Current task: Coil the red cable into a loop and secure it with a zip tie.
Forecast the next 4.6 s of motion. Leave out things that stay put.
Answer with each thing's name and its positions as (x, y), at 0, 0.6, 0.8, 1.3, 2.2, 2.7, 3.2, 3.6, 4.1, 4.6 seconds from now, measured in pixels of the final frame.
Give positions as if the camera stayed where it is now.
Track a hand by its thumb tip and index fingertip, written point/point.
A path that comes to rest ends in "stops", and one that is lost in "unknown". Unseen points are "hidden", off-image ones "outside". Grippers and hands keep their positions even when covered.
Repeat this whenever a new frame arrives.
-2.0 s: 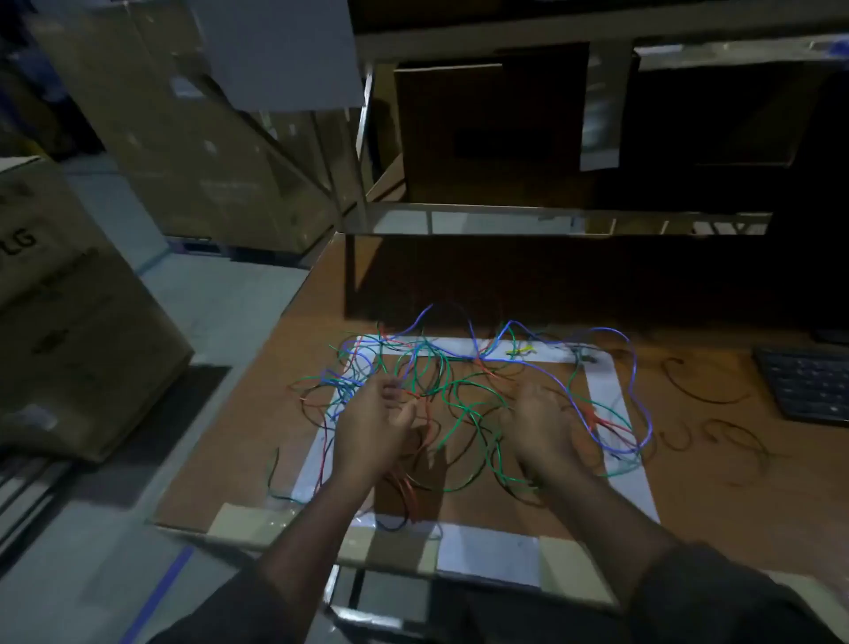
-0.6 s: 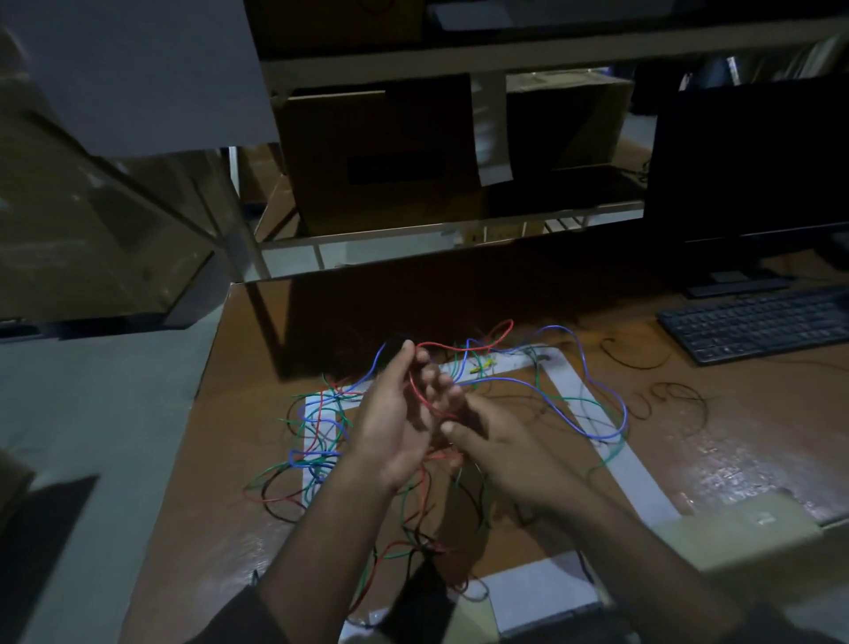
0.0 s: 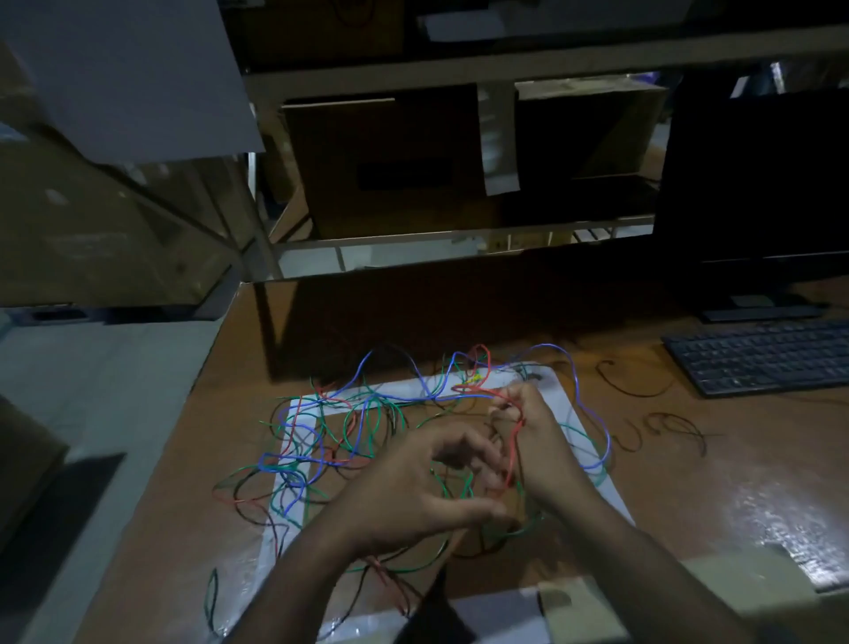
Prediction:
red cable: (512, 432) (474, 398) (467, 377) (448, 346) (433, 317) (475, 333) (395, 330) (422, 340) (411, 340) (398, 335)
left hand: (502, 502)/(495, 465) (456, 370)/(468, 345) (435, 380)/(449, 350) (431, 353)/(440, 387) (430, 293)/(446, 322) (459, 329)/(486, 362) (388, 274)/(397, 288) (425, 324)/(449, 348) (390, 303)/(411, 329) (404, 316)/(428, 343)
right hand: (496, 408)/(494, 404) (508, 440)/(503, 446) (534, 415)/(533, 431) (510, 320)/(513, 355) (454, 437)/(461, 447) (499, 297)/(519, 319) (474, 383)/(471, 404) (468, 359)/(468, 377) (499, 328)/(494, 358) (452, 396)/(443, 404)

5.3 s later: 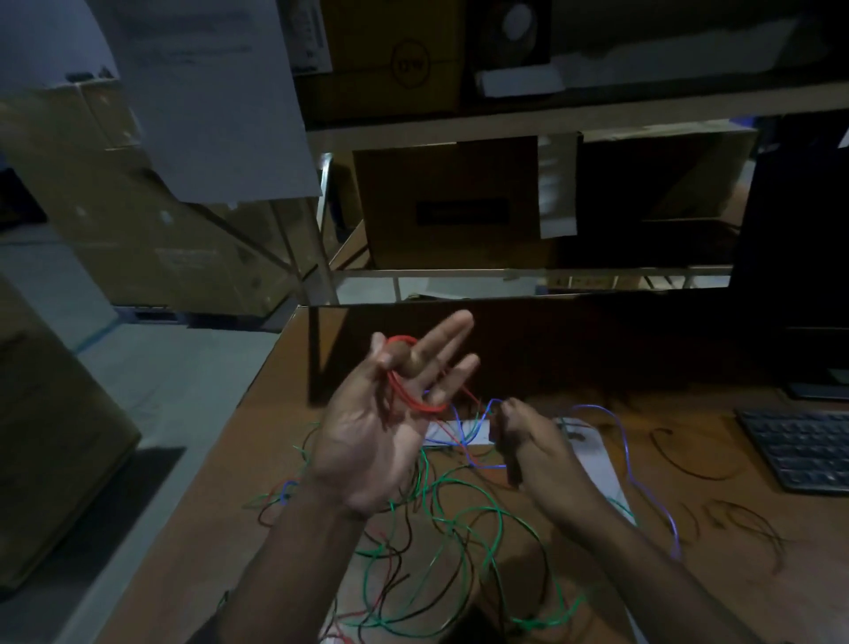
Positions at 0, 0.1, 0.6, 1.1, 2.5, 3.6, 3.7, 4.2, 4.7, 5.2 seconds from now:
red cable: (409, 385) (399, 379) (434, 388) (419, 379) (348, 332) (385, 368) (369, 357) (424, 381) (380, 362) (387, 379)
left hand: (395, 329)/(413, 361) (394, 332)/(402, 362) (452, 378)/(476, 412) (390, 340)/(428, 349) (315, 284)/(339, 300) (362, 316)/(385, 331) (351, 311)/(372, 323) (420, 369)/(466, 388) (356, 330)/(377, 330) (398, 369)/(429, 374)
right hand: (498, 398)/(498, 438) (494, 423)/(496, 460) (478, 398)/(476, 406) (470, 391)/(472, 438) (442, 424)/(454, 454) (442, 400)/(439, 430) (426, 447)/(425, 463) (465, 345)/(462, 363) (429, 426)/(430, 436) (452, 379)/(453, 399)

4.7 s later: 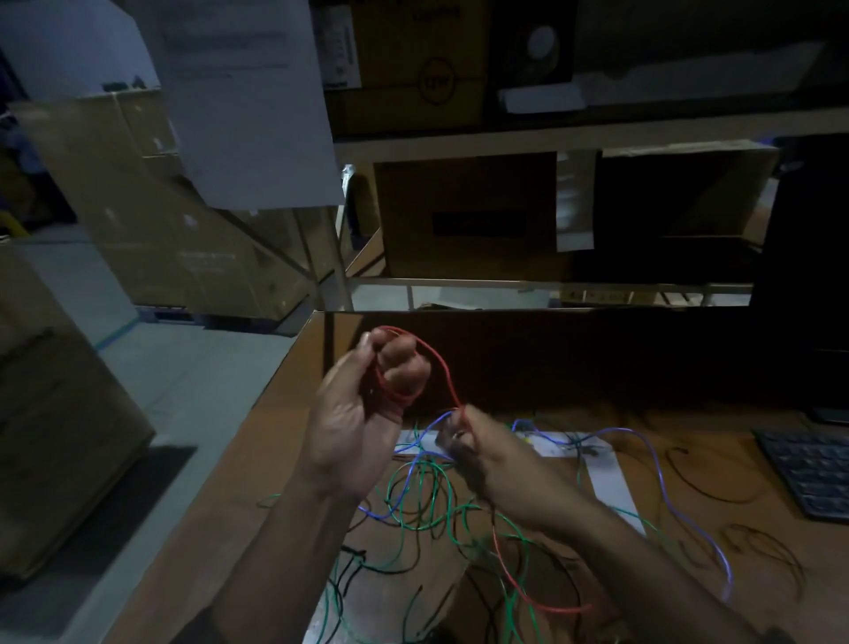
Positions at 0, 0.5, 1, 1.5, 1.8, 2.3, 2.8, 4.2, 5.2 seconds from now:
red cable: (398, 368) (405, 385) (415, 377) (399, 378) (434, 398) (407, 400) (384, 383) (395, 391) (391, 386)
left hand: (377, 335)/(398, 336) (415, 375)/(445, 382) (391, 343)/(454, 340) (418, 374)/(442, 359) (443, 388)/(476, 385) (417, 369)/(467, 353) (407, 379)/(414, 369) (411, 368)/(433, 380) (390, 365)/(426, 365)
right hand: (444, 434)/(445, 444) (469, 388)/(469, 407) (465, 389)/(473, 417) (430, 467)/(440, 466) (468, 385)/(495, 393) (482, 402)/(471, 410) (436, 462)/(450, 467) (456, 423)/(462, 434) (428, 471)/(445, 479)

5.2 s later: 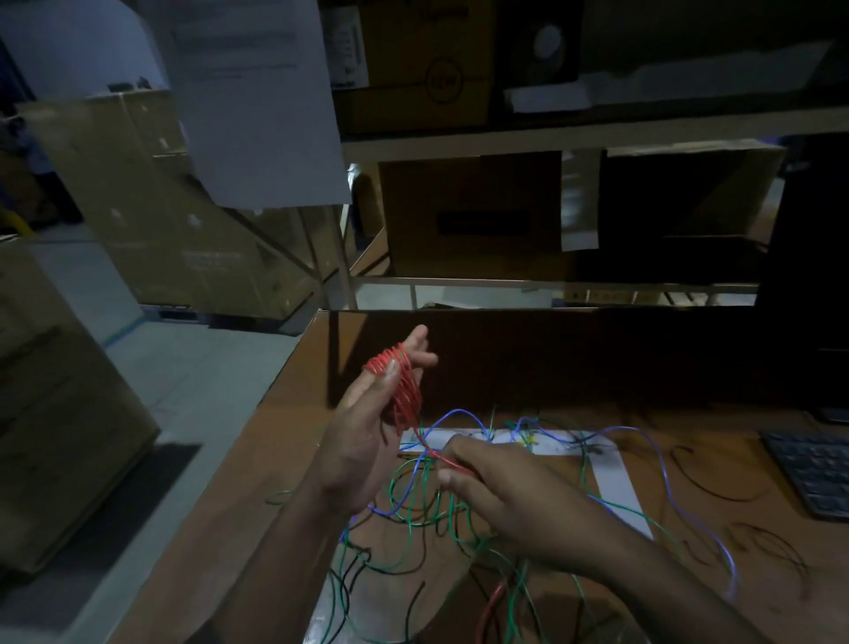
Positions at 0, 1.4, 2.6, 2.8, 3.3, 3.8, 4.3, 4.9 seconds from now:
red cable: (398, 382) (417, 392) (420, 397) (439, 408) (423, 410) (407, 401) (426, 401) (467, 434)
left hand: (397, 362)/(433, 362) (433, 390)/(444, 353) (438, 391)/(462, 382) (458, 403)/(477, 380) (444, 398)/(472, 366) (425, 391)/(430, 359) (442, 402)/(472, 384) (432, 392)/(432, 453)
right hand: (435, 466)/(452, 475) (478, 407)/(480, 424) (473, 395)/(472, 414) (481, 364)/(483, 374) (484, 387)/(486, 416) (440, 489)/(449, 493) (465, 404)/(471, 405) (478, 396)/(455, 401)

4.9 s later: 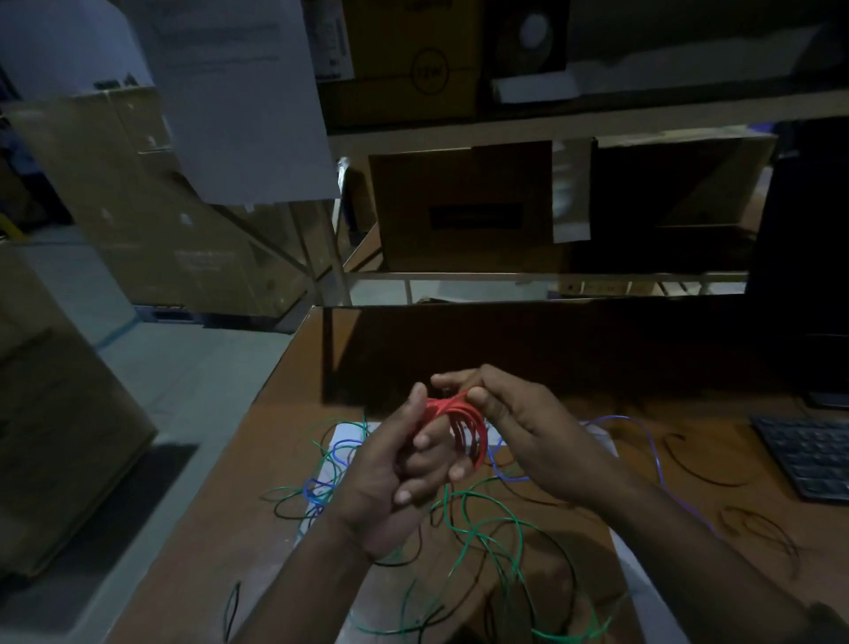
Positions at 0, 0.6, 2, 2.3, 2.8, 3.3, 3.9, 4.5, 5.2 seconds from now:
red cable: (458, 425) (493, 443) (641, 497) (644, 506) (624, 503) (609, 477) (608, 496) (606, 516) (643, 559)
left hand: (422, 384)/(423, 445) (472, 406)/(461, 459) (663, 479)/(628, 451) (647, 485)/(642, 470) (617, 474)/(630, 497) (595, 453)/(628, 480) (589, 447)/(597, 477) (602, 481)/(608, 496) (667, 548)/(647, 560)
right hand: (469, 388)/(446, 393) (493, 391)/(488, 417) (624, 429)/(612, 461) (635, 434)/(629, 462) (630, 509)/(644, 470) (619, 484)/(614, 471) (623, 447)/(636, 482) (624, 485)/(627, 499) (655, 517)/(656, 519)

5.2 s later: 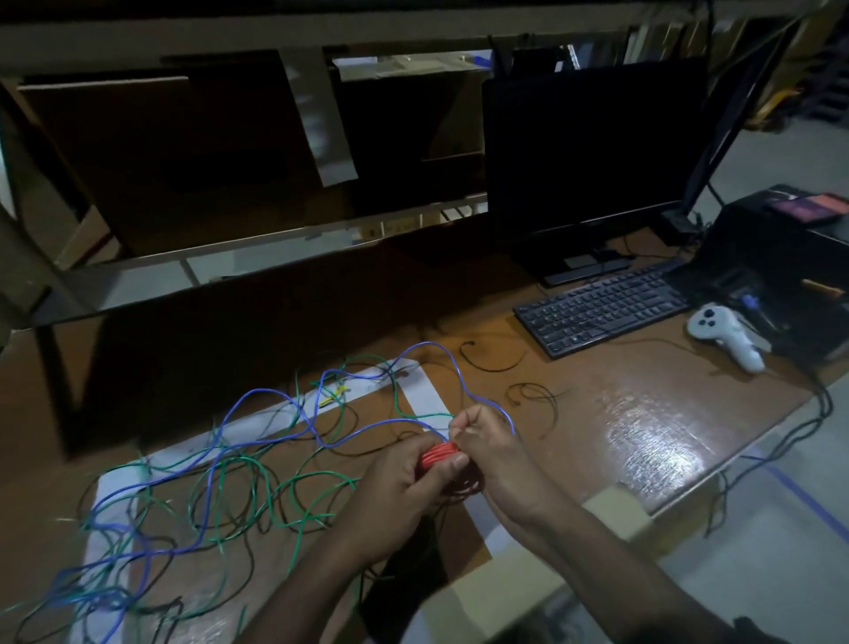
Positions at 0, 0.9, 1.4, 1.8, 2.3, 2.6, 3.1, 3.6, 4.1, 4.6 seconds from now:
red cable: (448, 466) (503, 404) (492, 401) (474, 402) (444, 399) (443, 394) (440, 399) (466, 399) (464, 396) (482, 413)
black zip tie: (537, 401) (532, 399) (516, 399) (538, 391) (546, 340) (515, 345) (506, 390) (490, 393) (499, 375) (500, 377)
left hand: (463, 449)/(453, 464) (472, 376)/(491, 405) (468, 376)/(484, 403) (450, 378)/(459, 408) (423, 372)/(437, 396) (420, 368)/(439, 389) (423, 373)/(436, 384) (451, 375)/(455, 370) (448, 381)/(459, 382) (482, 387)/(487, 396)
right hand: (450, 425)/(452, 427) (536, 381)/(534, 382) (510, 382)/(505, 378) (531, 347)/(527, 347) (541, 329)/(536, 313) (525, 335)/(522, 320) (508, 377)/(502, 362) (495, 379)/(492, 366) (498, 370)/(504, 358) (501, 388)/(505, 378)

